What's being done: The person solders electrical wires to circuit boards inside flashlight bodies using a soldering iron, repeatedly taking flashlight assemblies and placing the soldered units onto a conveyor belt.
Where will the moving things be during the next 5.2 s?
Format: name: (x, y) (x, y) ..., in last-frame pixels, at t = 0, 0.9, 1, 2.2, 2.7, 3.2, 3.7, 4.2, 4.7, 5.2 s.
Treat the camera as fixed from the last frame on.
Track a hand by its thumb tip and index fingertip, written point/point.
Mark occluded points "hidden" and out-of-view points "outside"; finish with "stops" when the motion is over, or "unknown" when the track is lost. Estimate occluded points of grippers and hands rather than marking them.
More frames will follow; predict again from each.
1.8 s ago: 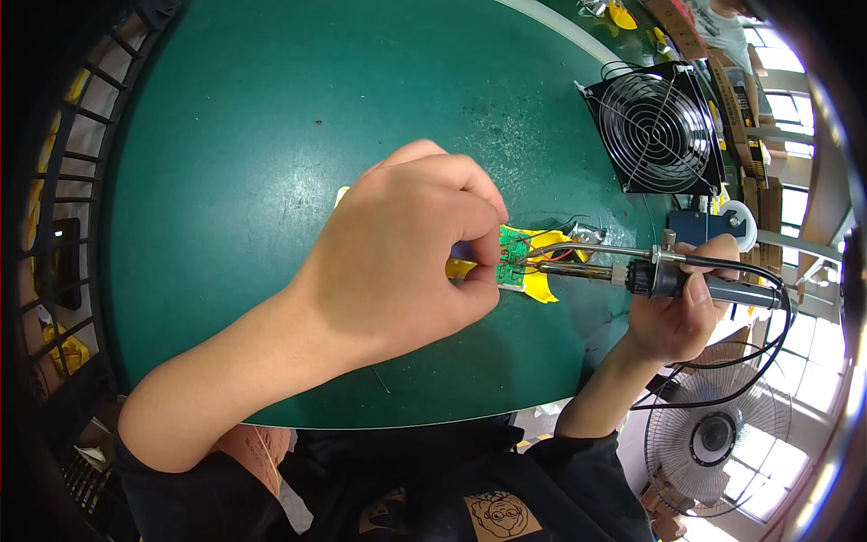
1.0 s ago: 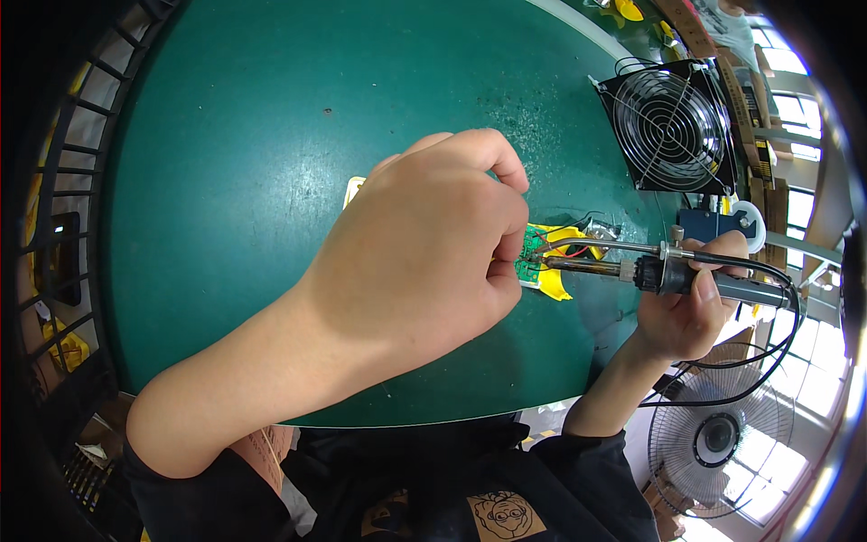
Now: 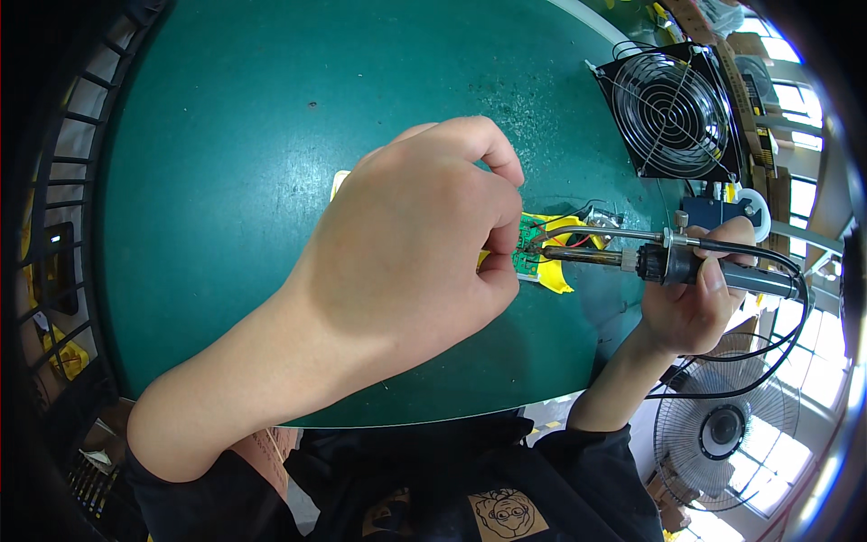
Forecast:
soldering iron with solder feeder: (673, 264) (696, 258) (694, 258) (704, 232) (699, 229) (696, 225) (692, 221) (692, 222) (701, 231) (669, 238)
yellow flashlight assembly: (532, 250) (532, 246) (534, 247) (502, 212) stops
right hand: (709, 266)/(722, 243) (728, 269)/(722, 248) (729, 266)/(723, 246) (735, 237)/(728, 230) (729, 234)/(722, 228) (726, 227)/(721, 225) (721, 221)/(717, 221) (723, 224)/(718, 221) (732, 227)/(724, 227) (702, 234)/(700, 226)

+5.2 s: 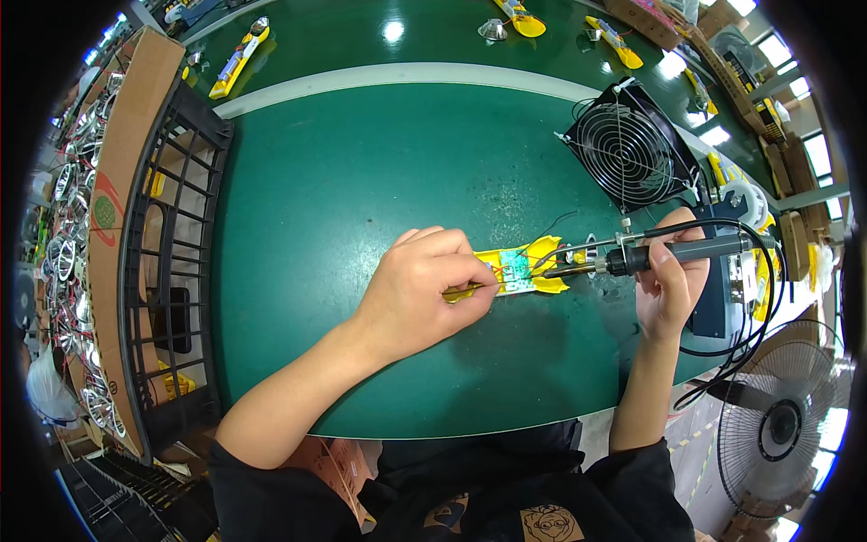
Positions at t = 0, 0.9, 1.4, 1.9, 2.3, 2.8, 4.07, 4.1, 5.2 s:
soldering iron with solder feeder: (634, 259) (622, 261) (621, 259) (633, 250) (626, 252) (621, 251) (651, 225) (654, 225) (645, 259)
yellow flashlight assembly: (488, 272) (488, 272) (488, 272) (488, 272) (488, 272) (488, 272) (483, 272) (487, 271) (305, 41)
left hand: (484, 291)/(480, 289) (483, 291)/(488, 283) (482, 291)/(489, 283) (483, 288)/(486, 283) (482, 289)/(487, 281) (483, 288)/(487, 283) (479, 289)/(481, 264) (479, 290)/(483, 257) (472, 2)/(436, 11)
right hand: (658, 245)/(662, 239) (646, 243)/(648, 240) (642, 244)/(644, 241) (659, 227)/(657, 230) (647, 234)/(644, 230) (644, 231)/(641, 231) (676, 218)/(673, 217) (677, 217)/(676, 216) (635, 253)/(641, 252)

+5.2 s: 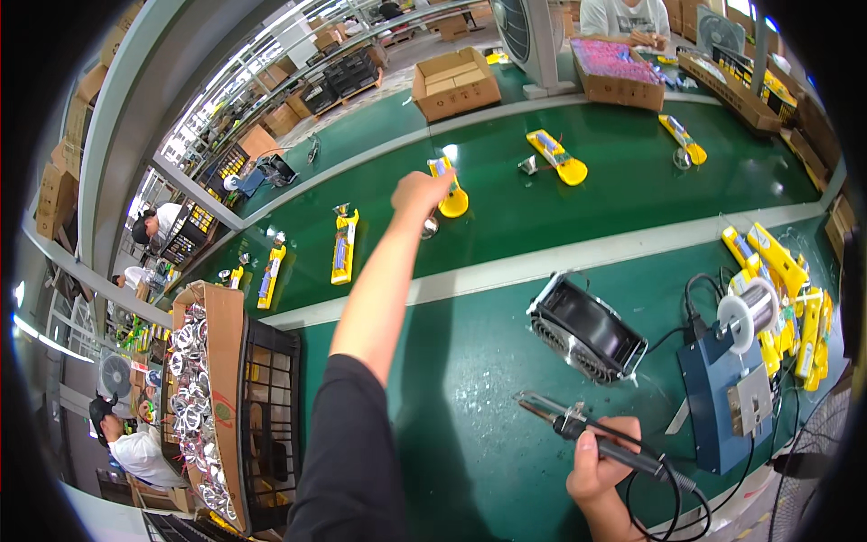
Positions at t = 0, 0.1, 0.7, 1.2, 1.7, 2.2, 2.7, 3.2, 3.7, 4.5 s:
soldering iron with solder feeder: (596, 436) (594, 439) (630, 399) (628, 373) (653, 388) (666, 404) (618, 416) (621, 421) (607, 437) (561, 452)
yellow flashlight assembly: (448, 187) (446, 188) (432, 275) (454, 453) (463, 414) (485, 466) (463, 469) stops
left hand: (454, 173)/(431, 190) (467, 182)/(439, 185) (411, 270)/(426, 250) (458, 414)/(485, 411) (486, 434)/(455, 384) (480, 469)/(495, 443) (474, 477)/(480, 462) (472, 469)/(473, 464) (476, 476)/(472, 474) (476, 473)/(471, 473)
right hand: (581, 436)/(596, 428) (579, 439)/(592, 430) (613, 389)/(615, 385) (623, 363)/(621, 361) (644, 374)/(645, 366) (659, 393)/(661, 386) (635, 408)/(634, 410) (637, 413)/(635, 407) (618, 431)/(626, 421) (573, 444)/(584, 434)

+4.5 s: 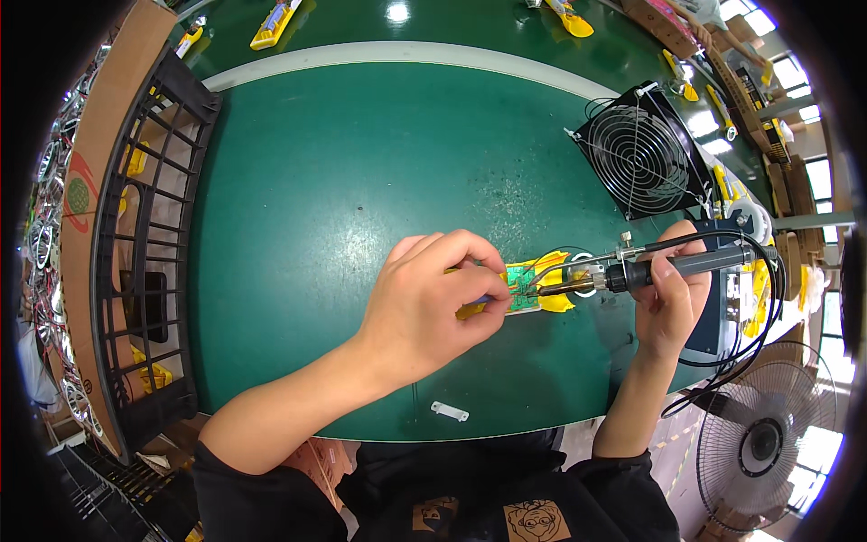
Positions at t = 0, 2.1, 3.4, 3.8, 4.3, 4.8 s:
soldering iron with solder feeder: (634, 274) (639, 270) (654, 229) (650, 226) stops
small white plastic plate: (450, 411) (450, 411) (450, 405) (451, 403) (328, 302) (357, 265)
left hand: (492, 304)/(492, 300) (488, 301)/(490, 295) (440, 412)/(444, 396) (436, 409)/(436, 399) (336, 312)/(334, 301) (363, 276)/(357, 269)
right hand: (664, 259)/(663, 254) (665, 250)/(668, 254) (681, 216)/(672, 220) (676, 212)/(671, 214) stops

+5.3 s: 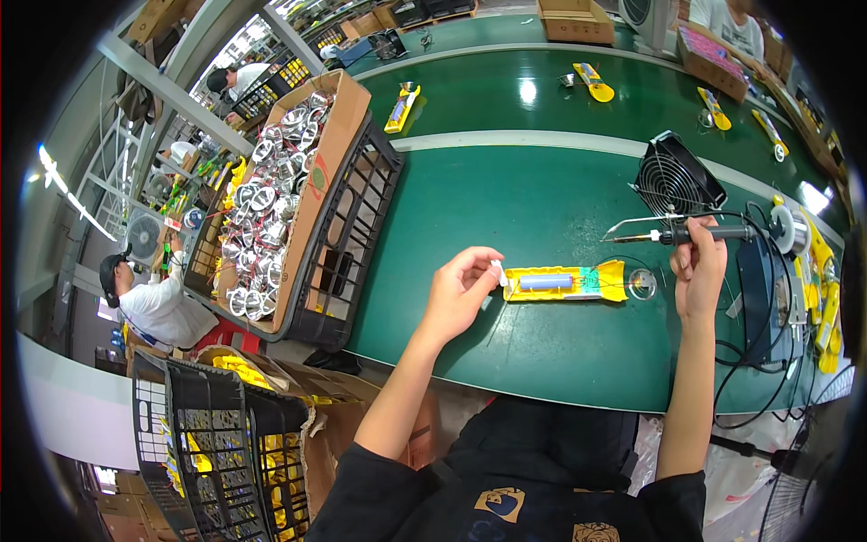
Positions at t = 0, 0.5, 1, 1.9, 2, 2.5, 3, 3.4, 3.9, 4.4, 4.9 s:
soldering iron with solder feeder: (680, 236) (680, 235) (676, 235) (675, 230) (675, 231) (697, 241) (702, 252) (673, 272) (663, 273) stops
left hand: (498, 272)/(500, 259) (509, 282)/(509, 270) (505, 293)/(508, 280) (556, 283)/(565, 275) (566, 284)/(576, 275) (563, 290)/(563, 283) (568, 302)/(567, 294) (572, 307)/(573, 300) stops
right hand: (696, 218)/(695, 224) (696, 217)/(695, 224) (691, 218)/(690, 225) (686, 214)/(688, 222) (686, 217)/(689, 226) (706, 234)/(713, 236) (716, 238)/(718, 242) (687, 257)/(692, 259) (674, 258)/(686, 258) stops

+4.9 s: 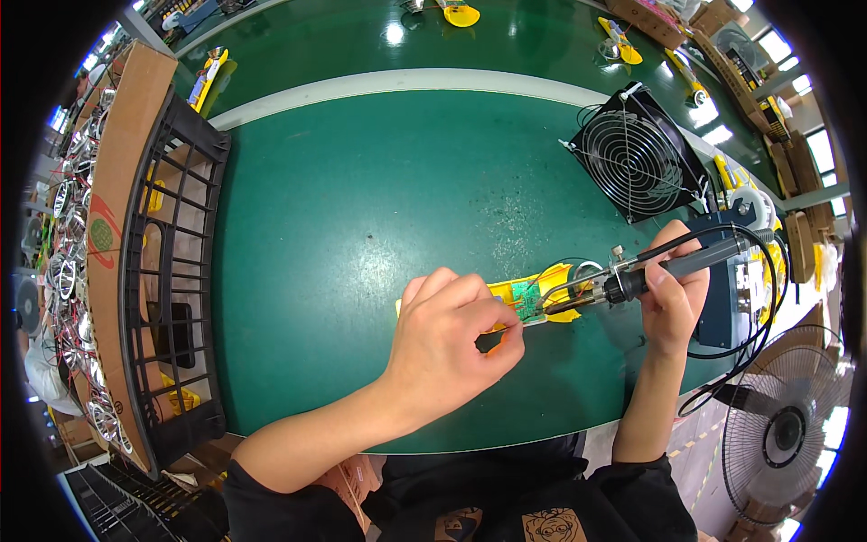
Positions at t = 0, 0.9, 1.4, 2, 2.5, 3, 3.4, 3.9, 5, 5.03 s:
soldering iron with solder feeder: (633, 283) (643, 272) (625, 276) (650, 270) (653, 257) (665, 241) (672, 238) (653, 247) (702, 245) (702, 243)
yellow flashlight assembly: (501, 302) (500, 301) (500, 300) (500, 300) (501, 302) (505, 304) (456, 253) (284, 63) (275, 38) (275, 38)
yellow flashlight assembly: (458, 11) (458, 11) (458, 11) (458, 11) (458, 11) (458, 11) (458, 11) (458, 11) (454, 133) (463, 158)
left hand: (507, 329)/(506, 323) (499, 325)/(502, 318) (502, 323)/(503, 318) (506, 325)/(500, 324) (498, 323)/(500, 318) (490, 329)/(493, 310) (425, 268)/(439, 222) (298, 64)/(273, 62) (426, 124)/(458, 120) (440, 154)/(471, 153)
right hand: (655, 269)/(664, 264) (666, 257)/(663, 254) (648, 263)/(648, 257) (670, 255)/(666, 254) (681, 238)/(680, 240) (691, 228)/(686, 225) (692, 232)/(690, 235) (670, 238)/(669, 241) (717, 249)/(711, 246) (719, 247)/(711, 245)

